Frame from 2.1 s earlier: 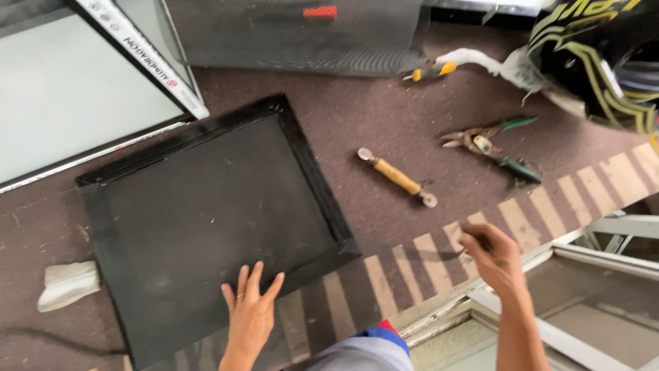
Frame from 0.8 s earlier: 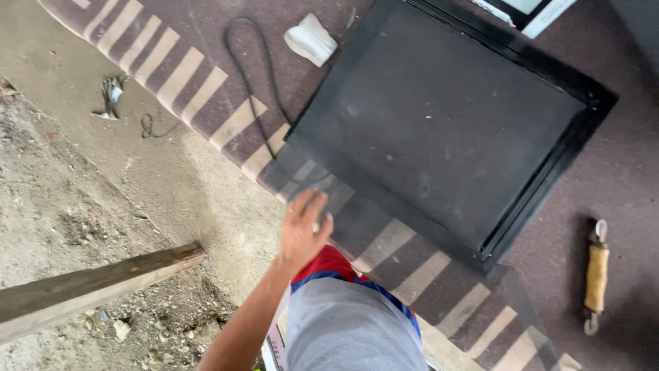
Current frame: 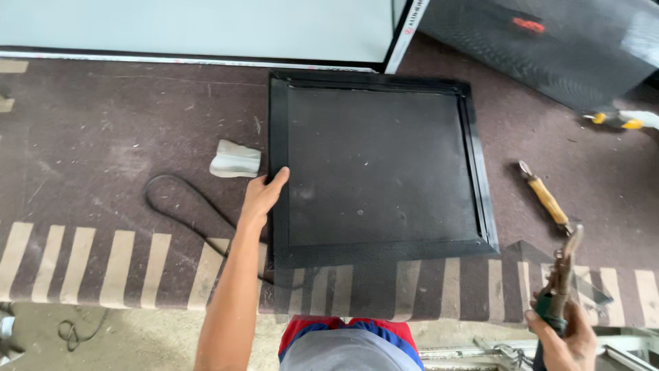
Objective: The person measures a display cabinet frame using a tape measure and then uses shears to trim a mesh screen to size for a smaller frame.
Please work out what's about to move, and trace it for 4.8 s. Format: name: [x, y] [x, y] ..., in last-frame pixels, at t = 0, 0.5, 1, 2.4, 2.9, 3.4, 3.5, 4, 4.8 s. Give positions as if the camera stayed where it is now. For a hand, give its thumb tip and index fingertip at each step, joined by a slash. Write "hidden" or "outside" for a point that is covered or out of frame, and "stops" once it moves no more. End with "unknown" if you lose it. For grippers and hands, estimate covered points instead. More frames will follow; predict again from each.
black-framed mesh screen: [379, 168] [310, 188] [106, 359] outside [210, 290] [260, 247] [251, 237] [240, 231] [238, 229]
green-handled shears: [557, 294] [568, 230] [441, 171] [240, 226] [501, 131] [503, 221] [487, 240] [460, 268] [444, 269]
black rubber spline cord: [196, 211] [196, 211] [196, 211] [286, 242] [473, 160] [499, 161] stops
gray mesh offcut strip: [386, 289] [384, 338] [309, 225] [179, 286] [318, 205] [320, 148] [331, 146] stops
left hand: [285, 171]/[281, 179] [206, 253]/[216, 256] outside outside [279, 364]/[282, 355] [357, 284]/[371, 283] [368, 287]/[376, 287] [374, 241]/[345, 221] [364, 245]/[360, 228]
right hand: [534, 316]/[550, 297] [549, 272]/[567, 248] [438, 213]/[441, 183] [268, 233]/[254, 213] [521, 171]/[519, 144] [518, 249]/[507, 233] [511, 267]/[488, 249] [473, 293]/[457, 257] [448, 282]/[440, 257]

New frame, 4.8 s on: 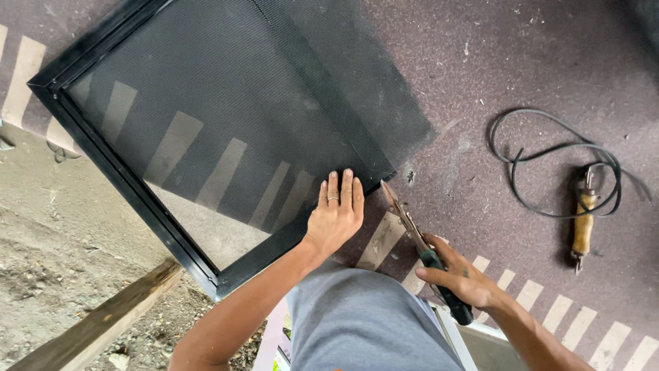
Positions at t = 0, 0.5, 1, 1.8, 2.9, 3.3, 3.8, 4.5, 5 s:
black-framed mesh screen: [211, 124] [208, 124] [210, 121] [211, 117] [211, 117] [215, 116] [223, 116] stops
green-handled shears: [424, 249] [416, 241] [415, 241] [409, 234] [407, 225] [406, 227] [396, 222] [394, 218] [389, 211]
left hand: [351, 198]/[354, 178] [352, 197]/[354, 178] [357, 196]/[354, 180] [356, 197]/[354, 185] [356, 198]/[354, 185] [361, 193]/[349, 166] [361, 186]/[356, 169] [361, 190]/[356, 172] [362, 191]/[357, 172]
right hand: [421, 273]/[427, 238] [408, 267]/[421, 227] [409, 265]/[421, 229] [402, 257]/[416, 225] [401, 251]/[415, 219] [401, 261]/[413, 216] [390, 258]/[412, 211] [389, 248]/[405, 210] [387, 241]/[401, 202]

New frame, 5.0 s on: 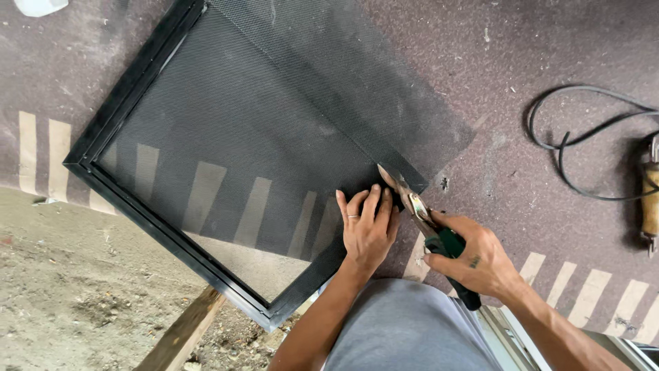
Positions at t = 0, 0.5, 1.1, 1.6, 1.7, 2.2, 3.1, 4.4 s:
green-handled shears: [428, 227] [425, 221] [418, 219] [416, 213] [416, 212] [410, 203] [407, 199] [393, 190]
left hand: [395, 208]/[387, 190] [399, 211]/[388, 191] [400, 212]/[389, 190] [400, 213]/[390, 192] [401, 212]/[390, 192] [401, 213]/[391, 193] [400, 212]/[391, 194] [402, 223]/[391, 202]
right hand: [432, 261]/[439, 213] [425, 254]/[433, 210] [420, 250]/[427, 210] [416, 244]/[425, 204] [417, 242]/[426, 200] [412, 235]/[434, 189] [409, 227]/[436, 185] [393, 215]/[415, 167]

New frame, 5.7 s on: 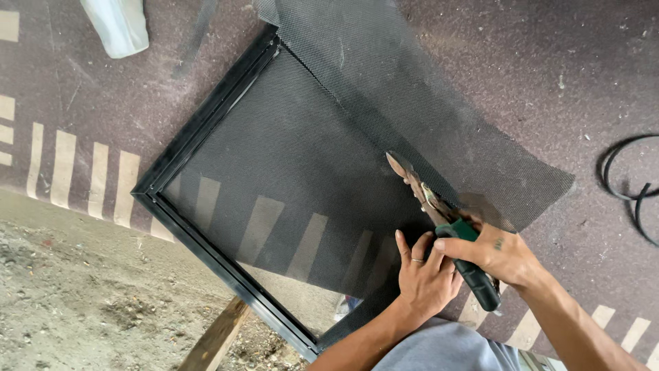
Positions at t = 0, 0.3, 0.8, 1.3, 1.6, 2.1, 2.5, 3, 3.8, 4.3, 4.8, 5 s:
black-framed mesh screen: [309, 194] [309, 194] [300, 185] [295, 184] [298, 187] [297, 185] [301, 189] [302, 194] [305, 193] [306, 194] [308, 201] [307, 200]
green-handled shears: [443, 218] [442, 218] [434, 210] [429, 208] [428, 209] [417, 205] [418, 200] [412, 194] [399, 181] [396, 175] [395, 168] [396, 169]
left hand: [462, 266]/[453, 249] [464, 267]/[453, 251] [452, 260]/[446, 246] [401, 187]/[352, 152] [402, 189]/[352, 155] stops
right hand: [444, 244]/[453, 218] [441, 241]/[451, 223] [440, 230]/[446, 213] [434, 225]/[442, 207] [433, 225]/[440, 208] [422, 215]/[424, 186] [423, 211]/[420, 197] [416, 204]/[414, 196] [407, 190]/[407, 186] [402, 183]/[404, 174] [400, 176]/[412, 161] [404, 177]/[421, 158]

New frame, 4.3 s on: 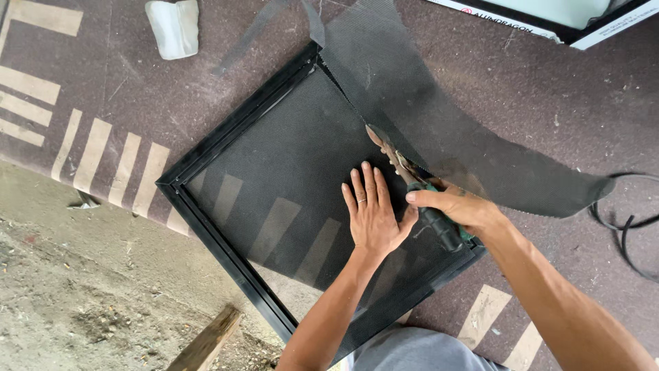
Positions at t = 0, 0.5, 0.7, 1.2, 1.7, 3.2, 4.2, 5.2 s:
black-framed mesh screen: [323, 200] [325, 206] [325, 205] [324, 199] [326, 201] [320, 208] [302, 219] [336, 194]
green-handled shears: [414, 183] [413, 176] [414, 177] [440, 179] [421, 182] [562, 288] stops
gray mesh offcut strip: [448, 126] [448, 126] [448, 126] [448, 126] [448, 126] [448, 126] [457, 141] [501, 276]
left hand: [414, 205]/[373, 170] [414, 203]/[373, 170] [414, 203]/[373, 170] [408, 200]/[371, 168] [409, 199]/[372, 168] [393, 317]/[393, 291] [291, 313]/[286, 308] [256, 260]/[247, 255]
right hand: [414, 196]/[414, 191] [412, 190]/[421, 180] [416, 191]/[429, 178] [443, 195]/[457, 165] [417, 211]/[444, 170] [528, 303]/[597, 264] [548, 211]/[542, 194] [650, 267]/[641, 269]

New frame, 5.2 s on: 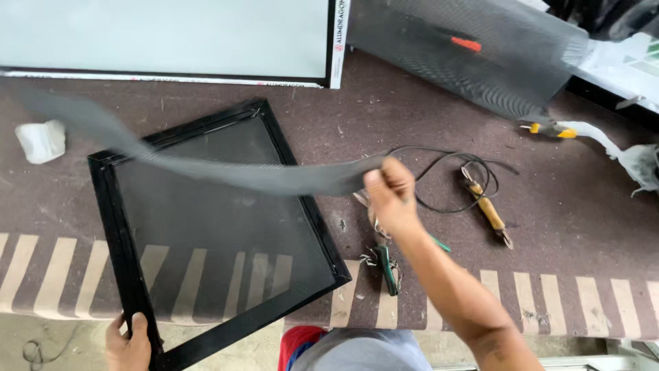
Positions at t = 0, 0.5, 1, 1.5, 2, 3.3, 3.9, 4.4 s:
black-framed mesh screen: [211, 227] [218, 210] [218, 210] [218, 210] [222, 211] [203, 247] [222, 221] [220, 217]
green-handled shears: [383, 242] [383, 242] [383, 242] [383, 242] [393, 226] [386, 192] [403, 230] [386, 290]
gray mesh offcut strip: [211, 173] outside outside [4, 251] stops
left hand: [139, 309]/[132, 312] [24, 307]/[37, 280] outside [179, 357]/[189, 354] [207, 330]/[205, 336] outside/[259, 365] [335, 279]/[344, 290] [330, 212]/[349, 207]
right hand: [369, 174]/[366, 177] [128, 306]/[101, 310] [296, 252]/[296, 229] [410, 264]/[436, 212] [435, 244]/[428, 211] [413, 216]/[402, 192] [428, 256]/[423, 220] [390, 329]/[400, 285]

